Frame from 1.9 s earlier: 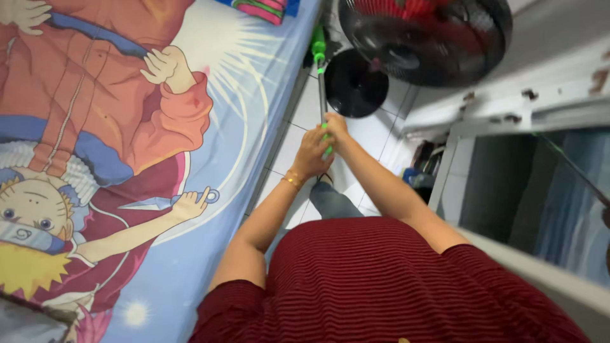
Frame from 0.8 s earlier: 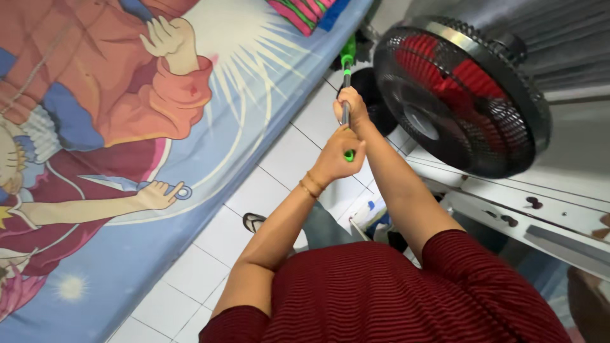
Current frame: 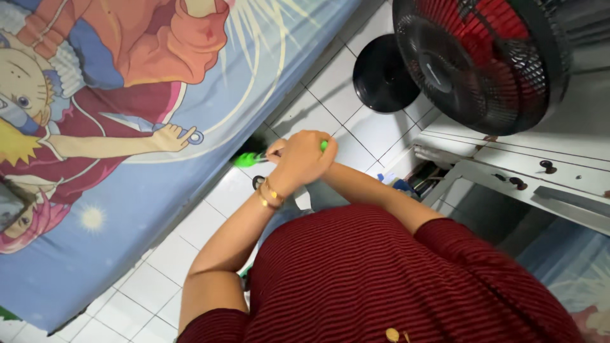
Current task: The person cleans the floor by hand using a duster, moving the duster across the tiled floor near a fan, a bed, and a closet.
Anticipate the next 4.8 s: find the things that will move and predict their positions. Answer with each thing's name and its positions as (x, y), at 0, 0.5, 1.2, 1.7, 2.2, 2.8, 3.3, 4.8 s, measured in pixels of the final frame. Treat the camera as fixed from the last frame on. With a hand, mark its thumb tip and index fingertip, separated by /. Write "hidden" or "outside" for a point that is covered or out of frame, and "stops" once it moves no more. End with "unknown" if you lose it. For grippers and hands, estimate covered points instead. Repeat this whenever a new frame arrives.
green-handled mop with dark head: (262, 157) (317, 110) (199, 215) (219, 193) (302, 133) (200, 237) (274, 159) (246, 179)
left hand: (335, 142)/(330, 149) (373, 171)/(366, 168) (220, 257)/(223, 262) (281, 186)/(278, 187) (293, 189)/(288, 196) (256, 223)/(260, 220) (283, 227)/(277, 228) (214, 250)/(215, 249)
right hand: (279, 154)/(287, 154) (323, 118)/(324, 110) (215, 220)/(216, 215) (251, 165)/(244, 164) (292, 137)/(296, 132) (220, 232)/(216, 227) (280, 164)/(287, 165) (254, 183)/(258, 181)

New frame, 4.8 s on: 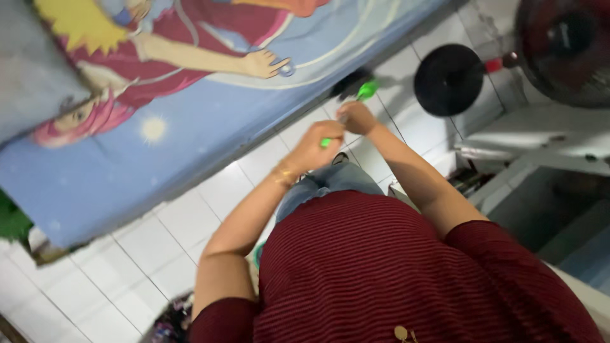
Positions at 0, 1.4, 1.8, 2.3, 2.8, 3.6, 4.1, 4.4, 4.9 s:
green-handled mop with dark head: (357, 98) (462, 56) (410, 98) (452, 103) (451, 119) (464, 102) (495, 141) (508, 134) (474, 133)
left hand: (339, 142)/(335, 144) (439, 117)/(436, 117) (458, 118)/(438, 122) (487, 151)/(476, 149) (485, 154)/(478, 152) (492, 142)/(484, 136) (528, 173)/(517, 169) (477, 166)/(469, 162) (511, 131)/(497, 137)
right hand: (336, 123)/(342, 122) (409, 85)/(424, 80) (367, 115)/(369, 107) (422, 105)/(427, 106) (421, 133)/(423, 124) (422, 109)/(425, 115) (466, 133)/(469, 138) (450, 136)/(467, 136) (424, 136)/(429, 138)

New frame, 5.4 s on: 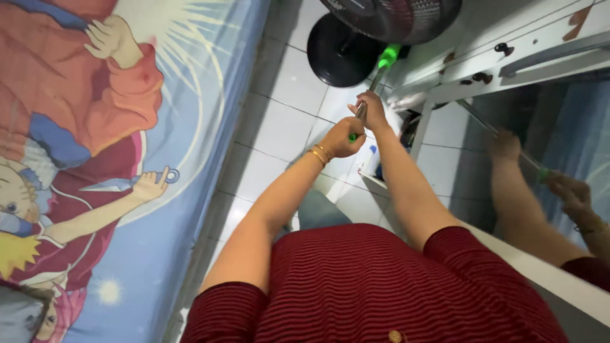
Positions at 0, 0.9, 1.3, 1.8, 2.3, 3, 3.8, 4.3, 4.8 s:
green-handled mop with dark head: (376, 81) (255, 169) (298, 193) (188, 227) (250, 269) (180, 277) (295, 292) (162, 324) (274, 339)
left hand: (364, 138)/(358, 139) (305, 227)/(295, 222) (253, 212)/(258, 211) (148, 277)/(151, 270) (236, 291)/(239, 290) outside (251, 305)/(248, 304) outside outside
right hand: (347, 107)/(358, 105) (260, 179)/(264, 173) (273, 175)/(272, 175) (181, 211)/(181, 205) (250, 245)/(250, 233) (211, 246)/(215, 240) (263, 268)/(273, 266) (193, 292)/(193, 283) (256, 303)/(262, 297)

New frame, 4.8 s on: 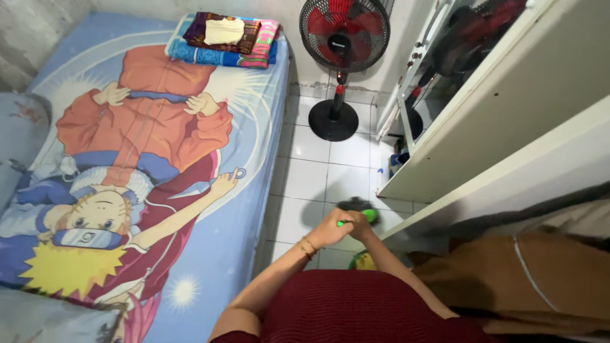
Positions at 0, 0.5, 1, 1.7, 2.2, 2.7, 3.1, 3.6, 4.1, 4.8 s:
green-handled mop with dark head: (362, 217) (278, 239) (291, 276) (306, 325) (331, 291) outside outside outside outside outside
left hand: (351, 225)/(347, 229) (300, 257)/(298, 261) (307, 311)/(304, 311) (315, 334)/(308, 335) outside outside outside outside outside outside
right hand: (336, 221)/(339, 217) (276, 251)/(277, 247) (296, 271)/(295, 266) (312, 302)/(317, 298) (328, 290)/(330, 286) outside outside outside outside outside

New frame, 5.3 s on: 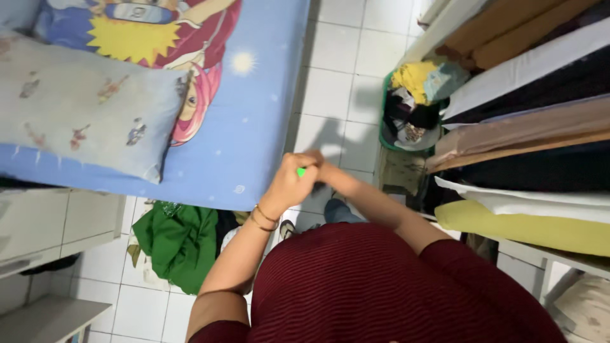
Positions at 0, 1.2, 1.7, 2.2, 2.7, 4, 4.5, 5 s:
green-handled mop with dark head: (301, 170) (390, 79) (382, 87) (327, 184) (297, 205) (364, 268) (363, 253) (330, 242)
left hand: (311, 169)/(309, 168) (405, 89)/(402, 91) (375, 143)/(371, 143) (344, 189)/(343, 191) (289, 277)/(288, 278) (375, 338)/(365, 330) (392, 319)/(380, 317) (329, 316)/(323, 318)
right hand: (291, 165)/(294, 164) (364, 95)/(367, 97) (366, 133)/(365, 113) (305, 184)/(301, 184) (279, 225)/(288, 221) (350, 256)/(356, 260) (359, 238)/(364, 246) (312, 253)/(319, 249)

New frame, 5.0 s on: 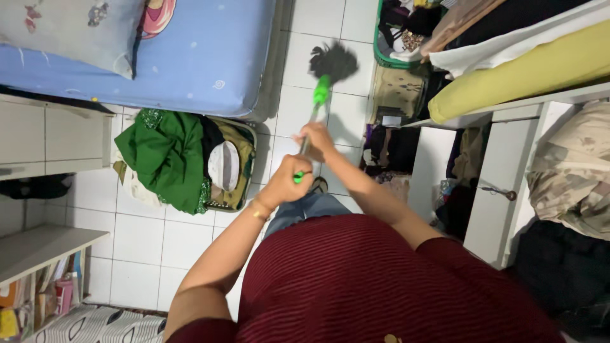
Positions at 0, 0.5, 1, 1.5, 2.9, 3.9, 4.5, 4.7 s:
green-handled mop with dark head: (315, 114) (304, 140) (323, 114) (256, 198) (281, 275) (225, 335) outside outside
left hand: (311, 172)/(304, 176) (331, 153)/(328, 157) (322, 187)/(313, 190) (264, 218)/(264, 222) (270, 326)/(272, 323) outside outside outside
right hand: (299, 141)/(306, 137) (298, 148)/(305, 143) (310, 146)/(319, 143) (253, 201)/(257, 198) (273, 260)/(275, 257) (240, 315)/(244, 312) (157, 329)/(163, 329) (127, 333)/(134, 330)

